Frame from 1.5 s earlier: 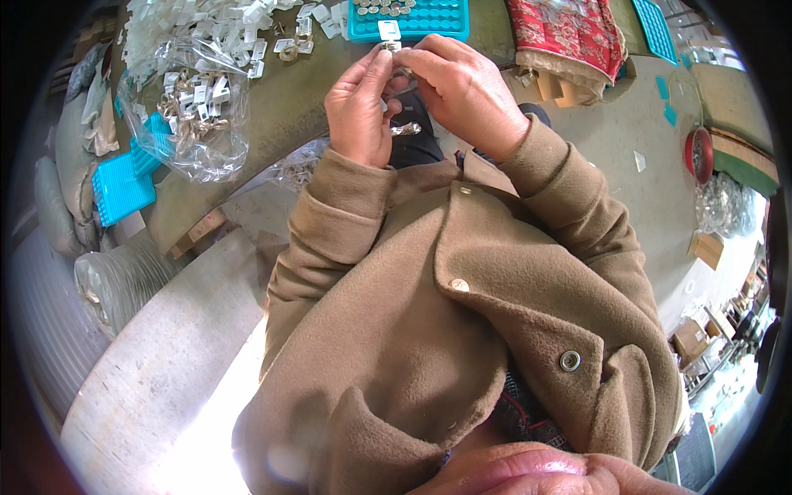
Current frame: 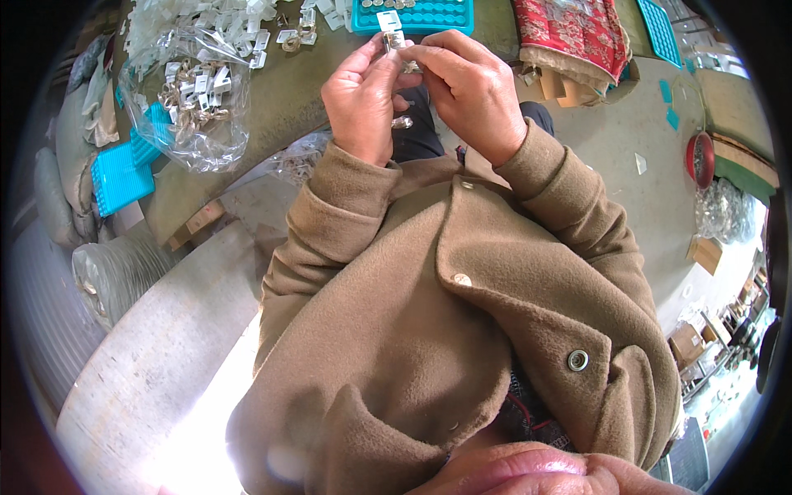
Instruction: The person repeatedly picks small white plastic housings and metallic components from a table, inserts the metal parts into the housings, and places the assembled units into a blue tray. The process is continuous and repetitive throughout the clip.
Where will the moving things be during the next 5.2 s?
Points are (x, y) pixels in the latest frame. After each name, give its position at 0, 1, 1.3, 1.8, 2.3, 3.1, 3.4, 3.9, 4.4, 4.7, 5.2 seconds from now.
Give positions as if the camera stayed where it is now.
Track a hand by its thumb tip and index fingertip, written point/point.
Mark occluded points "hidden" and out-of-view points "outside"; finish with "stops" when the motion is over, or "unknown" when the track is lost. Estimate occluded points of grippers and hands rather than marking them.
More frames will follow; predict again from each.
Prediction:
white plastic housing with wired LED lights: (392, 32) (404, 36) (410, 37) (403, 50) (401, 48) (398, 48) (394, 46) (397, 46) (394, 44) (397, 44) (391, 42)
left hand: (392, 51)/(389, 34) (398, 56)/(396, 42) (406, 56)/(401, 39) (400, 65)/(395, 52) (401, 65)/(394, 53) (397, 61)/(397, 52) (393, 61)/(397, 53) (399, 59)/(402, 50) (392, 60)/(397, 51) (395, 61)/(397, 51) (388, 60)/(391, 49)
right hand: (425, 71)/(409, 54) (436, 76)/(408, 56) (434, 83)/(408, 59) (431, 78)/(418, 66) (419, 62)/(417, 55) (422, 51)/(415, 41) (412, 66)/(415, 58) (415, 55)/(421, 50) (423, 55)/(425, 46) (416, 60)/(422, 55) (402, 59)/(403, 50)

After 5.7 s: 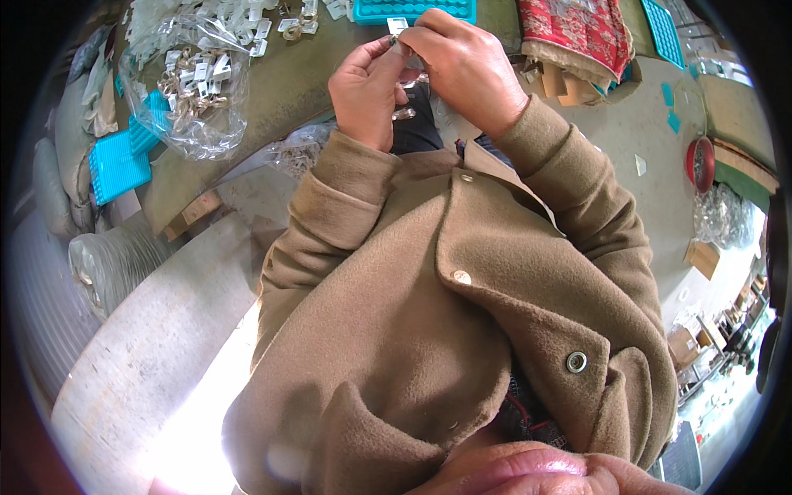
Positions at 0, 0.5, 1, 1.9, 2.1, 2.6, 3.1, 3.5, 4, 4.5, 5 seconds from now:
white plastic housing with wired LED lights: (396, 33) (401, 34) (405, 40) (405, 33) (399, 32) (399, 26) (404, 40) (413, 48) (430, 57) (486, 57) (497, 43)
left hand: (399, 46)/(401, 41) (399, 43)/(404, 42) (408, 48)/(408, 40) (407, 49)/(406, 38) (404, 48)/(398, 36) (394, 41)/(402, 30) (383, 49)/(402, 48) (387, 50)/(407, 51) (407, 43)/(431, 53) (480, 52)/(498, 58) (491, 33)/(506, 47)
right hand: (419, 54)/(417, 45) (426, 37)/(420, 22) (422, 39)/(411, 29) (424, 44)/(416, 35) (418, 42)/(411, 32) (402, 29)/(396, 41) (404, 27)/(376, 39) (413, 41)/(387, 37) (440, 67)/(424, 40) (562, 33)/(564, 25) (548, 12)/(551, 7)

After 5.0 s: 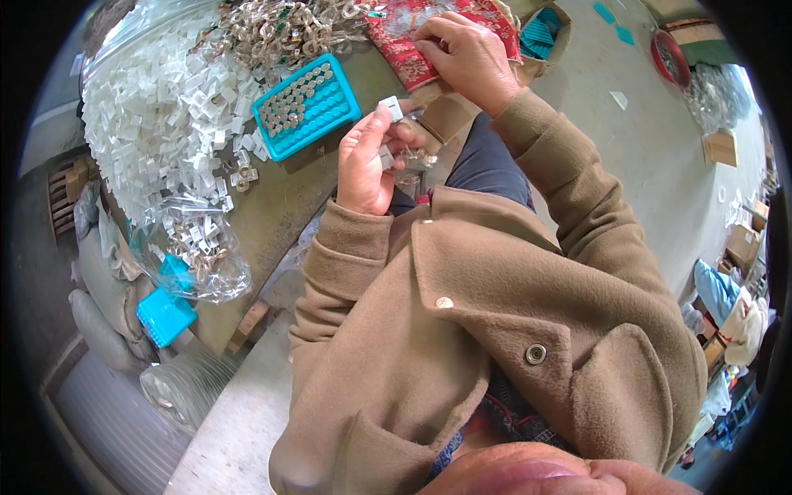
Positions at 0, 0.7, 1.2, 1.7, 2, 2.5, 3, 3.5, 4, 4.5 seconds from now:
white plastic housing with wired LED lights: (391, 109) (387, 113) (373, 138) (342, 173) (289, 203) (186, 229) hidden hidden hidden hidden
small green circuit board with coiled LED wires: (241, 183) (241, 183) (241, 183) (241, 183) (241, 183) (241, 183) (253, 196) (258, 191) (299, 186) (295, 175)
left hand: (378, 108)/(403, 105) (363, 109)/(388, 115) (354, 131)/(376, 141) (329, 168)/(344, 177) (278, 198)/(292, 194) (185, 227)/(177, 221) (235, 198)/(235, 187) (263, 196)/(266, 186) (292, 197)/(301, 195) (294, 192)/(297, 190)
right hand: (418, 45)/(420, 35) (404, 101)/(405, 102) (386, 129)/(380, 124) (354, 165)/(345, 164) (303, 184)/(297, 183) (253, 154)/(246, 153) (264, 188)/(248, 195) (287, 212)/(261, 218) (304, 182)/(285, 178) (306, 170)/(295, 158)

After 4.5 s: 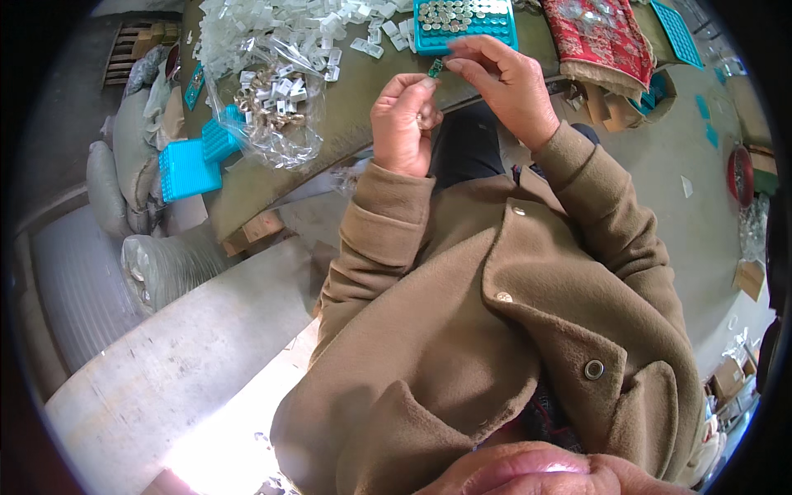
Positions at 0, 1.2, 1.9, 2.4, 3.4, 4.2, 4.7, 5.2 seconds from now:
small green circuit board with coiled LED wires: (434, 69) (440, 89) (461, 58) (450, 65) (447, 76) (466, 79) (480, 90) (478, 85)
white hinged plastic housing: hidden (357, 52) (436, 51) (435, 51) (426, 62) (429, 57) (430, 60) (433, 52)
left hand: (429, 81)/(430, 82) (372, 50)/(355, 63) (435, 66)/(440, 56) (430, 69)/(428, 49) (425, 63)/(432, 59) (412, 62)/(430, 55) (432, 72)/(440, 65) (430, 67)/(441, 58)
right hand: (452, 68)/(447, 53) (442, 92)/(442, 93) (465, 60)/(462, 66) (459, 67)/(451, 70) (465, 67)/(457, 58) (476, 58)/(479, 48) (468, 27)/(472, 28) (466, 36)/(458, 29)

